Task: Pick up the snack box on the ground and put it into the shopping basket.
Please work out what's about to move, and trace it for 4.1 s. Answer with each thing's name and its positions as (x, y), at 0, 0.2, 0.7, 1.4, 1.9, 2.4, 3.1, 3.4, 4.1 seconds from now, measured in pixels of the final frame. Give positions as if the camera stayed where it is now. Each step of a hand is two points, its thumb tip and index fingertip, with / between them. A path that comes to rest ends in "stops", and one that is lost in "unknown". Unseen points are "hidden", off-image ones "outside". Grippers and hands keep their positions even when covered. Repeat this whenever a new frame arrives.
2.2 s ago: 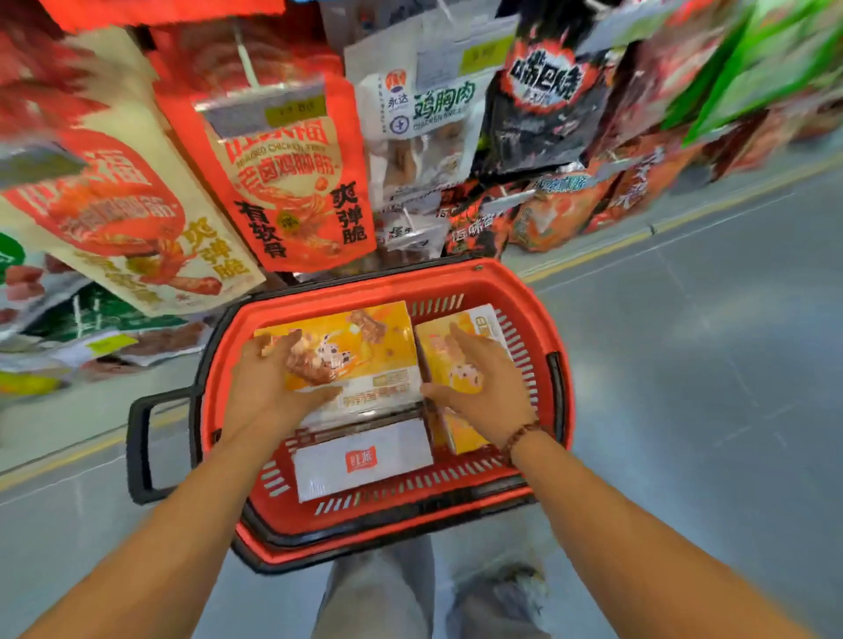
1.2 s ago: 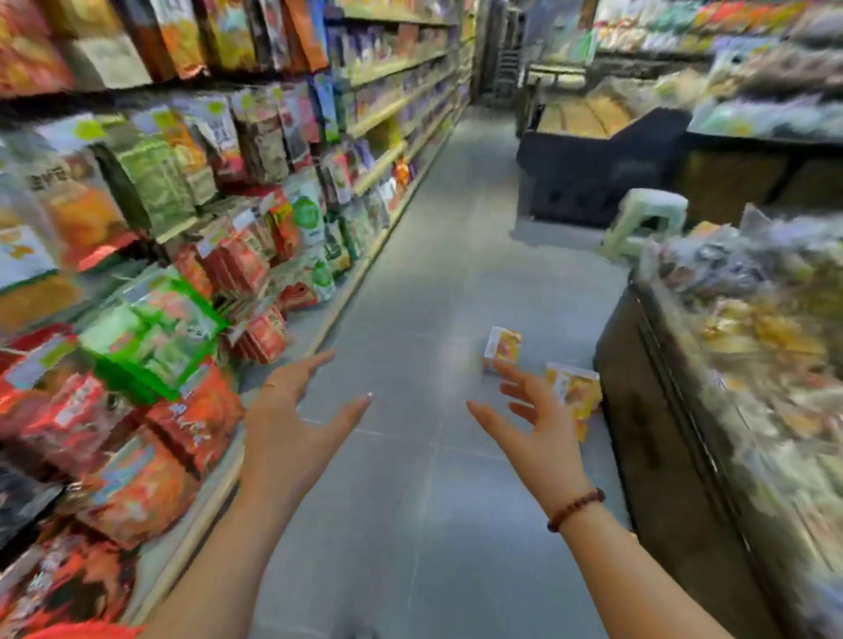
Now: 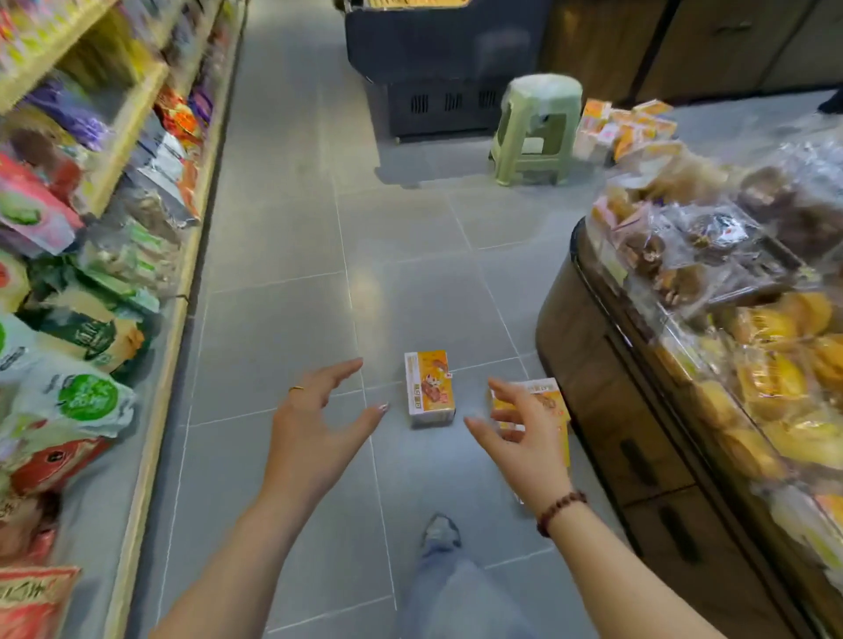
yellow and white snack box: (429, 386) (429, 386) (429, 386) (428, 381) (426, 394) (447, 404) (503, 354) (548, 483) hidden
left hand: (385, 406)/(365, 362) (387, 323)/(373, 287) (428, 242)/(434, 224) (430, 349)/(447, 343) (414, 372)/(440, 358) (431, 375)/(460, 361) (459, 282)/(525, 244) (474, 362)/(602, 309) unknown
right hand: (467, 416)/(487, 380) (464, 341)/(479, 312) (453, 274)/(472, 259) (435, 372)/(456, 378) (418, 388)/(453, 403) (434, 400)/(472, 415) (455, 322)/(515, 343) (458, 426)/(541, 540) unknown

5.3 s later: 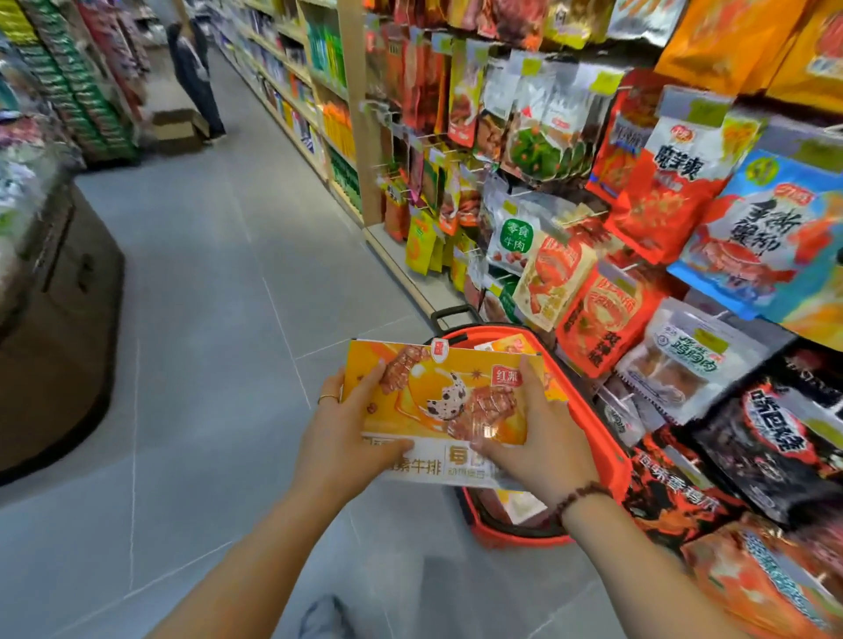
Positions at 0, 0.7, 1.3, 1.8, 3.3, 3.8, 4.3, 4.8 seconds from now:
yellow and white snack box: (441, 411) (473, 350) (487, 379) (471, 401) (511, 433) stops
left hand: (408, 440)/(380, 357) (450, 331)/(467, 273) (470, 344)/(471, 334) (449, 366)/(467, 352) (520, 318)/(629, 320) unknown
right hand: (468, 440)/(524, 352) (472, 358)/(542, 321) (490, 364)/(512, 384) (468, 388)/(503, 397) (506, 463)/(615, 510) unknown

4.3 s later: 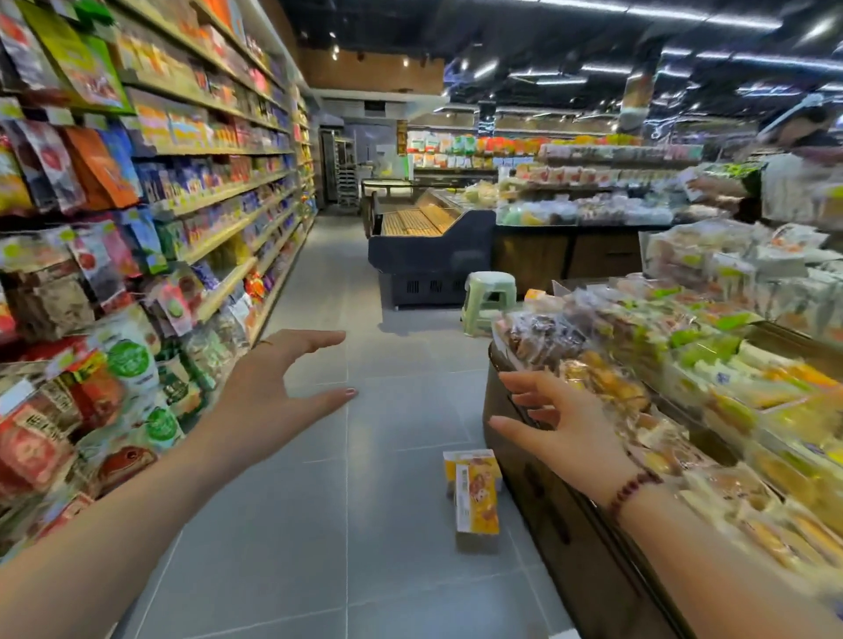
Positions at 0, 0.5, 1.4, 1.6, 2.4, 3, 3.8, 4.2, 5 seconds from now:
yellow and white snack box: (476, 498) (476, 498) (476, 498) (476, 498) (480, 497) (486, 475) (476, 439) (378, 572) outside
left hand: (355, 391)/(349, 334) (404, 318)/(403, 290) (474, 334)/(479, 323) (475, 364)/(481, 361) (472, 484)/(490, 471) (471, 464)/(489, 449) (466, 421)/(508, 410) (396, 533)/(436, 543) unknown
right hand: (494, 420)/(499, 376) (474, 339)/(479, 316) (507, 350)/(516, 343) (496, 399)/(507, 397) (465, 505)/(494, 513) (479, 484)/(513, 489) (447, 441)/(484, 456) (335, 551)/(307, 612) outside

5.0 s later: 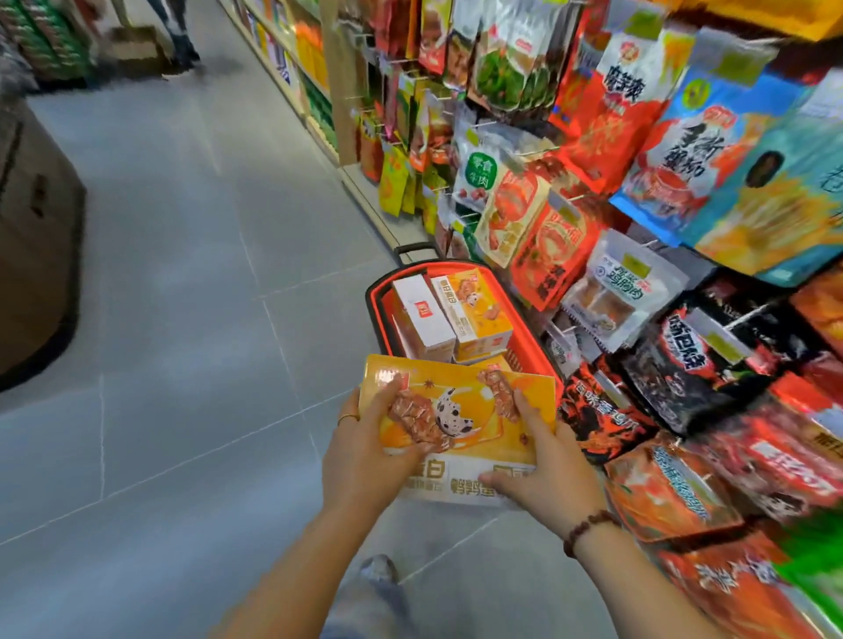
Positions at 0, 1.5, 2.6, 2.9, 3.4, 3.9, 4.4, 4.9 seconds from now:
yellow and white snack box: (456, 428) (483, 372) hidden hidden hidden hidden hidden hidden
left hand: (431, 438)/(397, 373) (479, 387)/(454, 356) outside unknown
right hand: (476, 473)/(520, 380) (494, 381)/(499, 341) (205, 558)/(144, 516) outside unknown

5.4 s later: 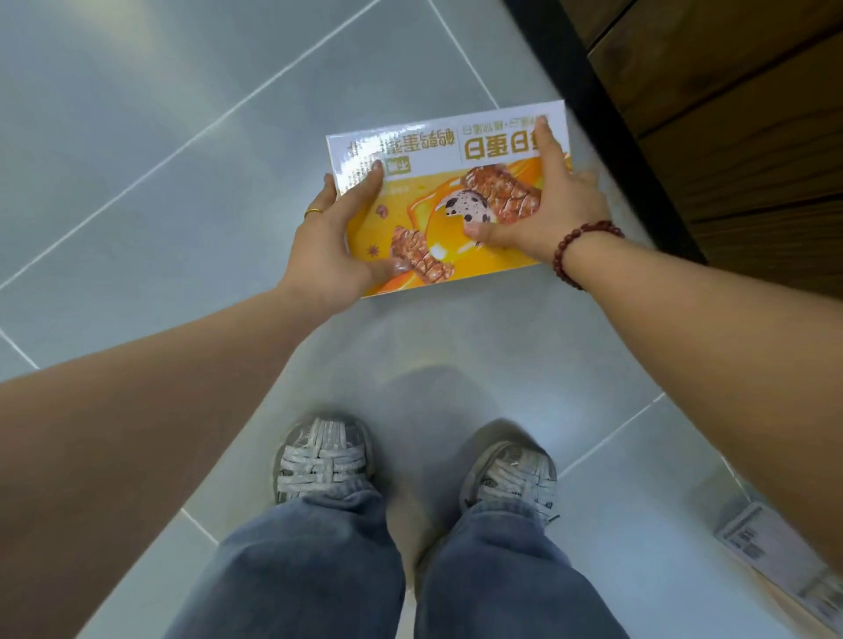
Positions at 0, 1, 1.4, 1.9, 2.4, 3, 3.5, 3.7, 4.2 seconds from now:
yellow and white snack box: (450, 195) hidden hidden hidden hidden hidden hidden hidden outside

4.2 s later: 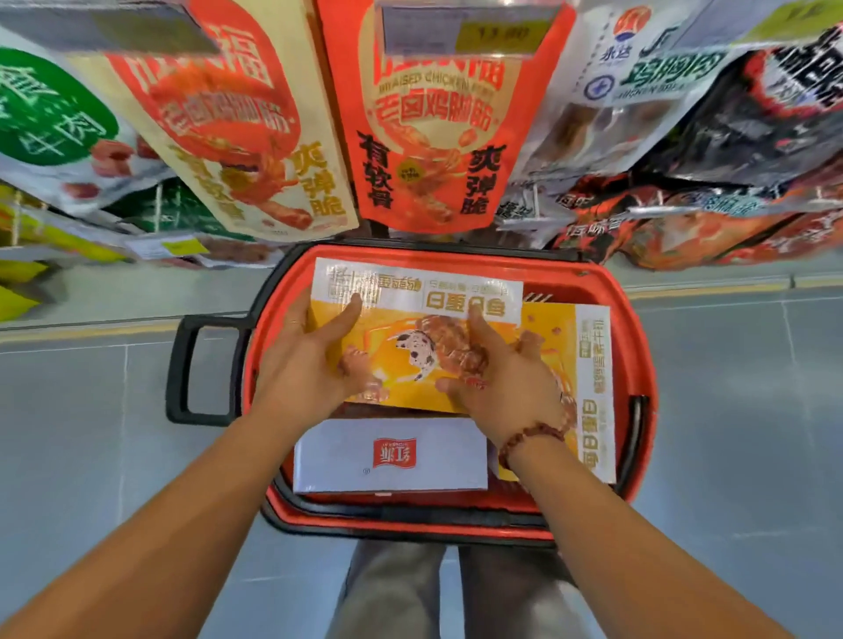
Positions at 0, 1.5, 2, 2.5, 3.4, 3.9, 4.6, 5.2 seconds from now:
yellow and white snack box: (414, 335) hidden hidden hidden hidden hidden hidden (433, 381)
left hand: (376, 382)/(358, 294) outside outside outside outside outside unknown
right hand: (440, 377)/(474, 301) outside outside outside outside outside unknown

